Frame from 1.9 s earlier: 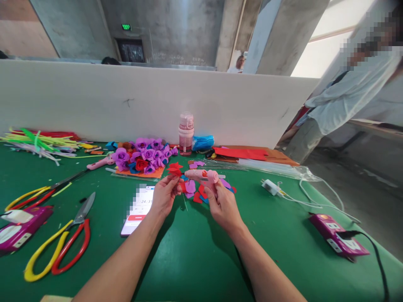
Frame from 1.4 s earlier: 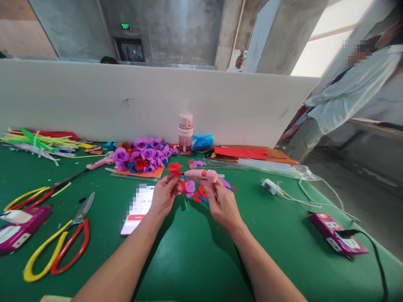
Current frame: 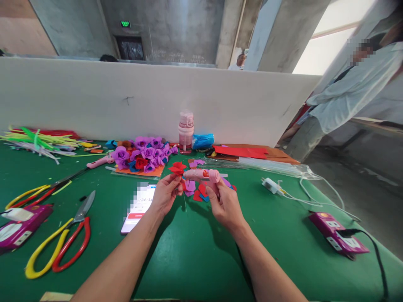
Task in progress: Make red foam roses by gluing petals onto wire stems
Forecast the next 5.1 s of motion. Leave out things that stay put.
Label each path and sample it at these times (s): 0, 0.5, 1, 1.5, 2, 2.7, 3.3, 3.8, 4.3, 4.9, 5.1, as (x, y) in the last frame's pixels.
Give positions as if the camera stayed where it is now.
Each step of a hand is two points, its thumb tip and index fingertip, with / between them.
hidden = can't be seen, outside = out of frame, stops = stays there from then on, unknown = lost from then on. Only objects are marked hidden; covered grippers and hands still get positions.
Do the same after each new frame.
pink hot glue gun: (206, 175) (205, 175) (204, 176) (204, 176) (208, 174) (225, 175) (249, 204) stops
right hand: (208, 189)/(204, 177) (208, 188)/(204, 178) (207, 190)/(204, 177) (207, 189)/(204, 179) (210, 187)/(207, 186) (222, 189)/(223, 185) (251, 204)/(257, 213) (190, 176)/(187, 173) (190, 182)/(186, 176) (185, 184)/(182, 175) (193, 176)/(192, 180)

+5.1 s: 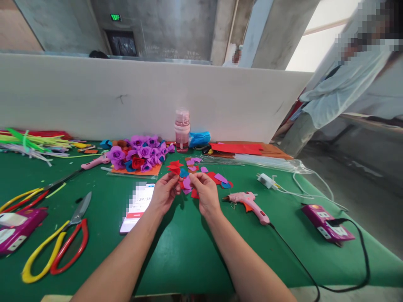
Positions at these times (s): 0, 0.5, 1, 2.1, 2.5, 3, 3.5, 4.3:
left hand: (180, 177)/(178, 176) (185, 180)/(183, 176) (187, 180)/(186, 176) (186, 179)/(185, 176) (184, 178)/(184, 177) (187, 180)/(186, 176) (187, 181)/(187, 176) (184, 178)/(183, 175)
right hand: (190, 174)/(190, 178) (182, 180)/(186, 177) (188, 178)/(189, 177) (186, 178)/(187, 179) (191, 175)/(187, 176) (186, 180)/(186, 178) (187, 178)/(187, 179) (195, 186)/(213, 161)

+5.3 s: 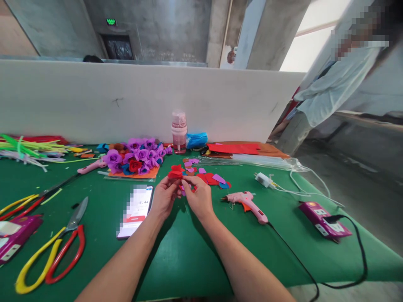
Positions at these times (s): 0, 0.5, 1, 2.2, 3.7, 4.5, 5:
red foam rose on wire stem: (176, 174) (176, 172) (180, 174) (177, 186) (184, 171) (187, 174) (187, 174)
left hand: (182, 181)/(180, 176) (180, 180)/(180, 174) (181, 182)/(183, 177) (170, 178)/(175, 181) (186, 184)/(185, 185) stops
right hand: (184, 182)/(180, 178) (183, 182)/(181, 175) (184, 183)/(187, 181) (184, 189)/(177, 187) (197, 172)/(194, 171) (196, 176)/(192, 173) (197, 177)/(192, 175)

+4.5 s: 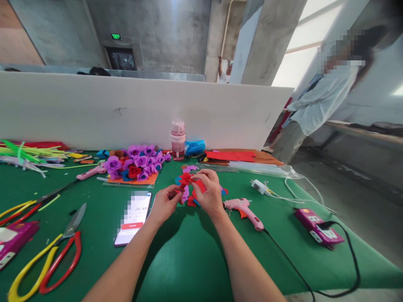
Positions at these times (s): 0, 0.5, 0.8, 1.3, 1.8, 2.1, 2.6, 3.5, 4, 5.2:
red foam rose on wire stem: (185, 180) (186, 180) (185, 180) (186, 180) (185, 181) (186, 182) (150, 172) (183, 180) (173, 178) (177, 181)
left hand: (184, 193)/(185, 192) (183, 193)/(185, 191) (182, 192)/(183, 191) (184, 192)/(184, 192) (181, 192)/(183, 190) (181, 196)/(185, 190) (161, 179)/(158, 180) (187, 194)/(183, 197) (178, 187)/(177, 188) (180, 190)/(181, 192)
right hand: (194, 182)/(190, 179) (195, 184)/(190, 181) (196, 183)/(194, 176) (188, 185)/(187, 182) (187, 186)/(186, 180) (188, 186)/(185, 185) (192, 180)/(191, 180) (187, 183)/(187, 184) (197, 176)/(195, 179) (208, 172)/(203, 166)

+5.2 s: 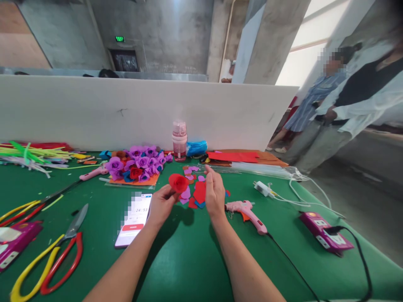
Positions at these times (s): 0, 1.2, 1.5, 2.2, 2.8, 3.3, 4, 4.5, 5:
red foam rose on wire stem: (178, 183) (175, 193) (178, 194) (173, 185) (178, 181) (178, 184) (178, 186) (176, 192) (173, 192)
right hand: (209, 174)/(204, 167) (189, 184)/(189, 190) (186, 187)/(185, 189) (198, 179)/(195, 182) (186, 186)/(186, 187) (184, 188)/(181, 193) (179, 194)/(178, 188) (189, 186)/(188, 183) (184, 192)/(183, 191)

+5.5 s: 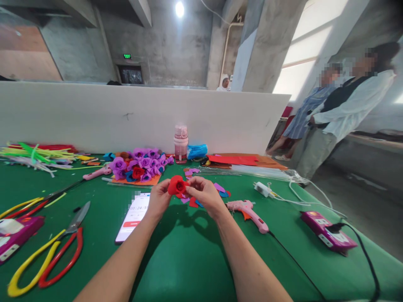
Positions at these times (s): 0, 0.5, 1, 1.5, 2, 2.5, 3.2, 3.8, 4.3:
red foam rose on wire stem: (177, 186) (179, 188) (173, 174) (183, 180) (184, 182) (183, 180) (183, 181) (184, 181) (178, 179)
left hand: (181, 186)/(182, 185) (183, 189)/(184, 189) (180, 184)/(177, 183) (185, 193)/(180, 194) (187, 195)/(183, 196) (185, 193)/(182, 192) (186, 194)/(182, 194) (185, 194)/(182, 193) (181, 191)/(177, 192)
right hand: (183, 187)/(188, 187) (186, 184)/(189, 187) (191, 178)/(189, 179) (191, 182)/(186, 178) (191, 183)/(186, 182) (193, 181)/(189, 176) (193, 183)/(188, 180) (195, 185)/(188, 182) (198, 178)/(194, 174)

